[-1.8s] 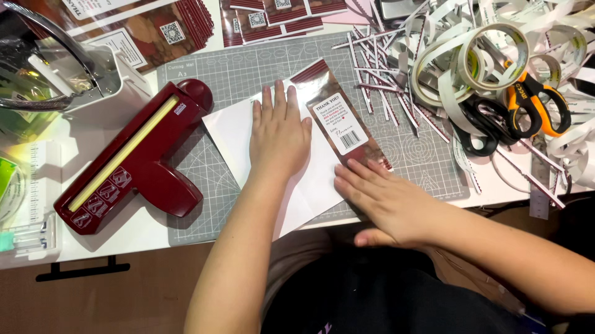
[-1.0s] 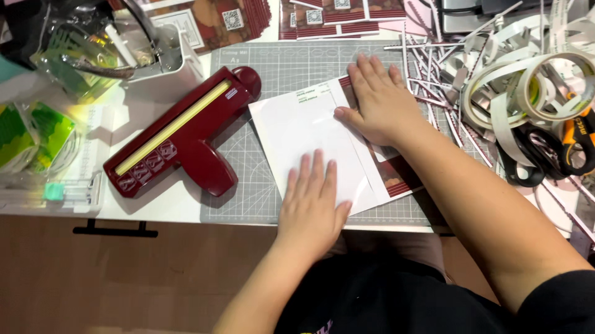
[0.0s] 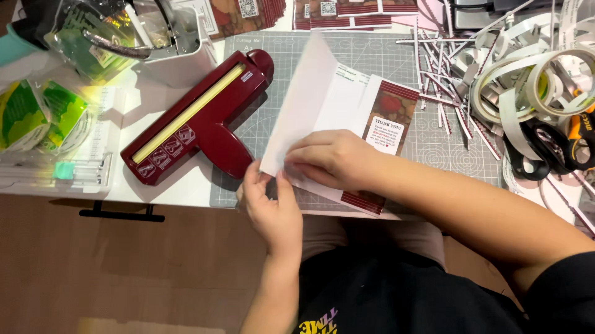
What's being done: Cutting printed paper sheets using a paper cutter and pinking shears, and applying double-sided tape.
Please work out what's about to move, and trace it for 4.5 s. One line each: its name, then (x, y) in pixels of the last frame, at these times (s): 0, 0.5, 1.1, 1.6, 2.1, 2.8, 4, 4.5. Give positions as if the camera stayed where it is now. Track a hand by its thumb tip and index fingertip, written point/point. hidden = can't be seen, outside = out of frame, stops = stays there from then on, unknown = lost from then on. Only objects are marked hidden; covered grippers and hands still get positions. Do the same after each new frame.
printed maroon chip-bag wrapper sheet: (339, 130) (341, 136) (350, 155) (353, 176) (347, 149) (364, 144) stops
white tape backing strip: (290, 102) (269, 129) (303, 153) hidden hidden hidden hidden hidden
left hand: (282, 173)/(259, 163) (282, 178)/(281, 176) (287, 178)/(287, 169) (265, 190)/(262, 188) (306, 216)/(292, 203) (316, 121)/(316, 104) (365, 133)/(352, 96) (399, 244)/(385, 192)
right hand: (295, 166)/(287, 161) (276, 170)/(274, 165) (299, 144)/(312, 149) unknown

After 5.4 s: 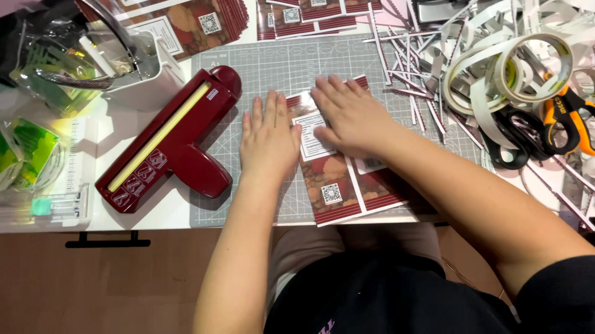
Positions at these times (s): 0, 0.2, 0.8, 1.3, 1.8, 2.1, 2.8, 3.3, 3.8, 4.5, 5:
printed maroon chip-bag wrapper sheet: (344, 153) (347, 149) (346, 149) (336, 122) (339, 128) (338, 125) (337, 125) (391, 102) (433, 96) (433, 87) (454, 52)
maroon paper crimper: (171, 143) (171, 143) (171, 143) (171, 143) (171, 143) (171, 143) (168, 141) (235, 149) (270, 149) (274, 142) (293, 152)
left hand: (298, 125)/(280, 96) (290, 118)/(280, 95) (306, 105)/(288, 80) (362, 151)/(326, 107) (326, 85)/(290, 59) (323, 99)/(278, 77) (225, 154)/(169, 132) (267, 176)/(268, 156) (361, 106)/(341, 82) (343, 84)/(336, 101) (375, 80)/(361, 71)
right hand: (312, 135)/(313, 93) (308, 136)/(306, 93) (321, 228)/(303, 189) (321, 159)/(316, 110) (334, 103)/(360, 58) (330, 106)/(360, 59) (328, 137)/(370, 67) (439, 79)/(435, 26) (493, 71)/(496, 25) (498, 62)/(501, 24) (527, 28)/outside

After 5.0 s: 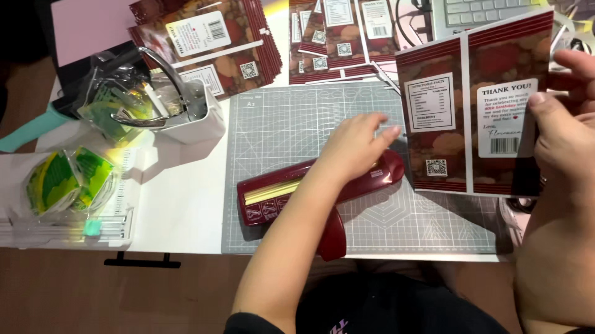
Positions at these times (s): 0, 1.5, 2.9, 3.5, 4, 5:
printed maroon chip-bag wrapper sheet: (471, 109) (308, 112) (315, 115) (305, 114) (305, 117) (300, 105)
left hand: (399, 132)/(385, 119) (273, 159)/(275, 147) (272, 181)/(266, 165) (270, 189)/(266, 188) (271, 189)/(267, 190) (272, 133)/(271, 112)
right hand: (539, 94)/(558, 53) (353, 164)/(346, 135) (360, 152)/(358, 101) (357, 159)/(348, 127) (356, 158)/(349, 125) (353, 153)/(341, 123)

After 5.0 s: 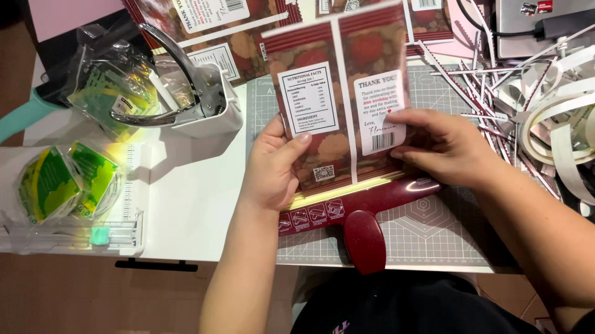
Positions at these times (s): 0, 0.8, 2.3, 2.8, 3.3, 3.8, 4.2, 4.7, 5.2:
printed maroon chip-bag wrapper sheet: (342, 100) (349, 107) (346, 128) (345, 131) (348, 139) stops
left hand: (310, 136)/(308, 108) (311, 149)/(309, 120) (317, 233)/(296, 177) (320, 232)/(290, 183) (323, 233)/(295, 184) (321, 235)/(296, 184) (320, 235)/(294, 183) (320, 235)/(296, 183) (329, 242)/(303, 177)
right hand: (400, 156)/(389, 121) (417, 167)/(409, 104) (450, 199)/(444, 155) (468, 194)/(450, 172) (466, 175)/(448, 182) (474, 168)/(455, 191) (477, 194)/(450, 180) (464, 181)/(444, 180) (452, 204)/(446, 177)

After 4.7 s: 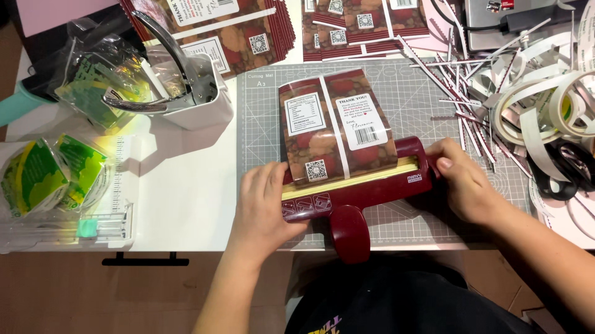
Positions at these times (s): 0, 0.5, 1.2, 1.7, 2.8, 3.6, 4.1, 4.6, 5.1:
printed maroon chip-bag wrapper sheet: (335, 125) (335, 126) (385, 143) (363, 79) (351, 95) (345, 104) (351, 97) (351, 103) (352, 102)
maroon paper crimper: (346, 187) (348, 192) (354, 208) (354, 208) (345, 197) stops
left hand: (310, 218)/(286, 166) (319, 222)/(292, 161) (351, 134)/(347, 144) (333, 125)/(265, 82) (299, 185)/(295, 170) (298, 185)/(293, 180) (318, 158)/(289, 108) (322, 159)/(321, 137) (323, 164)/(324, 142)
right hand: (443, 160)/(425, 163) (433, 185)/(427, 159) (421, 137)/(423, 74) (443, 105)/(425, 96) (393, 138)/(400, 104) (392, 150)/(396, 118) (395, 153)/(393, 117) (391, 154)/(385, 120) (391, 154)/(387, 118)

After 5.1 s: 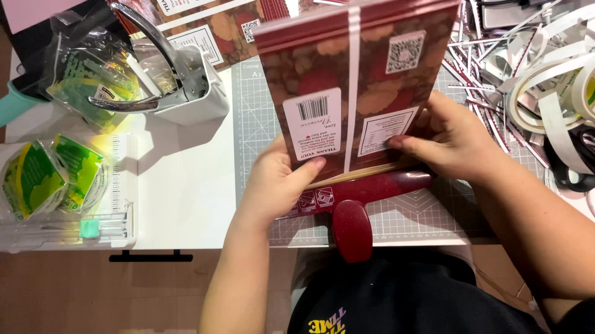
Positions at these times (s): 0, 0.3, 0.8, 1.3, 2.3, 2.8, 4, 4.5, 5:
printed maroon chip-bag wrapper sheet: (353, 91) (357, 93) (346, 89) (339, 90) (329, 89) (336, 120) (337, 121) (343, 126) (334, 116)
left hand: (322, 160)/(323, 136) (318, 165)/(320, 139) (305, 178)/(294, 168) (306, 152)/(270, 95) (326, 215)/(296, 143) (321, 224)/(291, 167) (320, 224)/(289, 166) (316, 231)/(290, 164) (321, 225)/(288, 167)
right hand: (395, 147)/(391, 107) (397, 153)/(392, 105) (391, 162)/(388, 110) (393, 164)/(384, 112) (439, 149)/(437, 171) (433, 146)/(429, 174) (464, 180)/(441, 165) (459, 215)/(446, 169) (449, 160)/(445, 174)

